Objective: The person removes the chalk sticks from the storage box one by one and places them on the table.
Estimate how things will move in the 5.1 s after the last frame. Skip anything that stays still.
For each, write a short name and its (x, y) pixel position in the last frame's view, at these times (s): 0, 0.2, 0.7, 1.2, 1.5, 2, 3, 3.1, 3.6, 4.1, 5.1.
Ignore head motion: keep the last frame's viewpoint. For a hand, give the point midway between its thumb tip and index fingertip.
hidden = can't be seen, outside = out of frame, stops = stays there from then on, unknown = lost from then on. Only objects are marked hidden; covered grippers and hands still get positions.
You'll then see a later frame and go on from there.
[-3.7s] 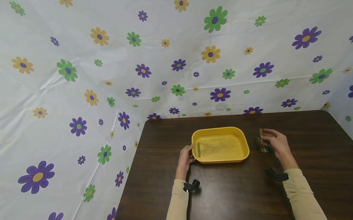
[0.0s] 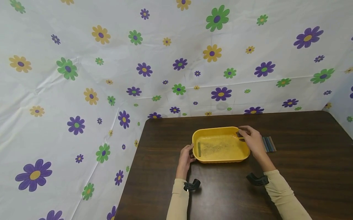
right hand: (241, 129) (236, 130) (224, 133) (217, 135) (214, 137) (210, 139) (202, 143) (201, 144) (198, 144) (197, 145) (195, 147)

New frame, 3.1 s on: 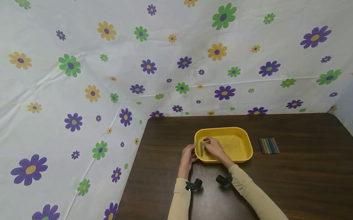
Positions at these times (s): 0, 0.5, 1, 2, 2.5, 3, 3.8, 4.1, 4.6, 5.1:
olive green chalk stick: (201, 149) (200, 148) (199, 149) (199, 149) (201, 145) (208, 142) (223, 137) (228, 136) (236, 135) (245, 134)
right hand: (204, 143) (200, 143) (200, 145) (198, 147) (201, 142) (206, 137) (223, 132) (228, 131) (237, 130) (245, 129)

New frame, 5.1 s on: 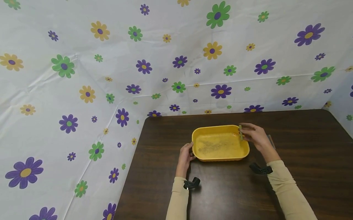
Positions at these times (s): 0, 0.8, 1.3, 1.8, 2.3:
olive green chalk stick: (241, 133) (266, 136) (276, 140) stops
right hand: (242, 127) (268, 131) (279, 135) stops

